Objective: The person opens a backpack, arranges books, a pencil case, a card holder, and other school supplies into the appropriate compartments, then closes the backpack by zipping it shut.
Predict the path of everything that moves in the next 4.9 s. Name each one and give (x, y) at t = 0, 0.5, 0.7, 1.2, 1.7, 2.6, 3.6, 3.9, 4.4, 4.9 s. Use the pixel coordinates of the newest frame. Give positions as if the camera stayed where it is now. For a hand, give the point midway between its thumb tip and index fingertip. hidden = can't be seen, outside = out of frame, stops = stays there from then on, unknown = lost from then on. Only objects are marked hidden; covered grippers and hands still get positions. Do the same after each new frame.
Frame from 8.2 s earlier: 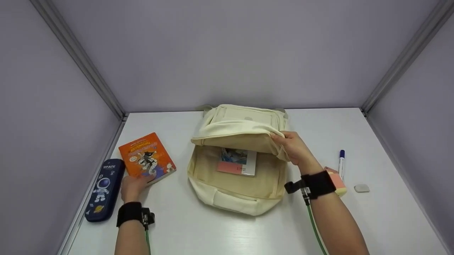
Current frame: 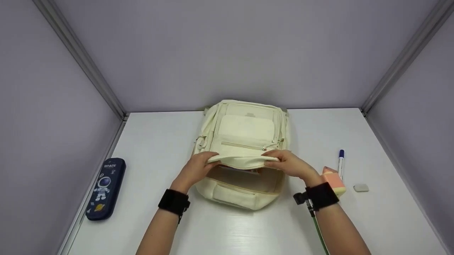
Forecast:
left hand: (222, 159) (222, 173) (226, 176) (226, 173) (224, 170) (197, 148) (194, 150) (196, 152) (197, 159) (197, 161)
right hand: (263, 160) (267, 178) (270, 175) (268, 172) (249, 166) (249, 175) (249, 176) (250, 175) (252, 174) (253, 173)

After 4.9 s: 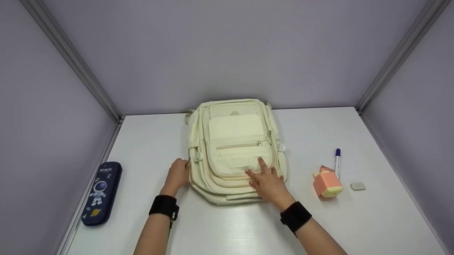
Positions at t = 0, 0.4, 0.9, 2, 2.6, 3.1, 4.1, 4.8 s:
left hand: (193, 163) (190, 169) (187, 182) (193, 182) (194, 186) (196, 191) (220, 199) (215, 192)
right hand: (248, 174) (248, 174) (247, 172) (237, 179) (223, 185) (225, 178) (228, 185) (214, 197)

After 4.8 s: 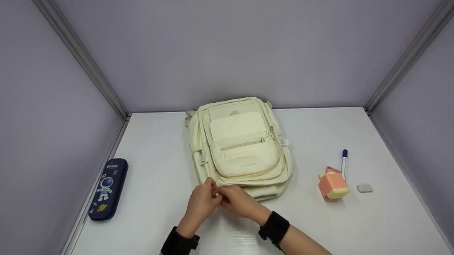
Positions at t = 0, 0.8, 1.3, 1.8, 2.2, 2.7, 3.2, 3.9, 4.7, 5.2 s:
left hand: (219, 191) (203, 172) (204, 172) (206, 172) (204, 170) (206, 167) (203, 169) (258, 177) (258, 189) (255, 192)
right hand: (218, 195) (227, 194) (238, 198) (248, 198) (263, 197) (273, 197) (285, 192) (282, 191) (295, 181) (296, 169)

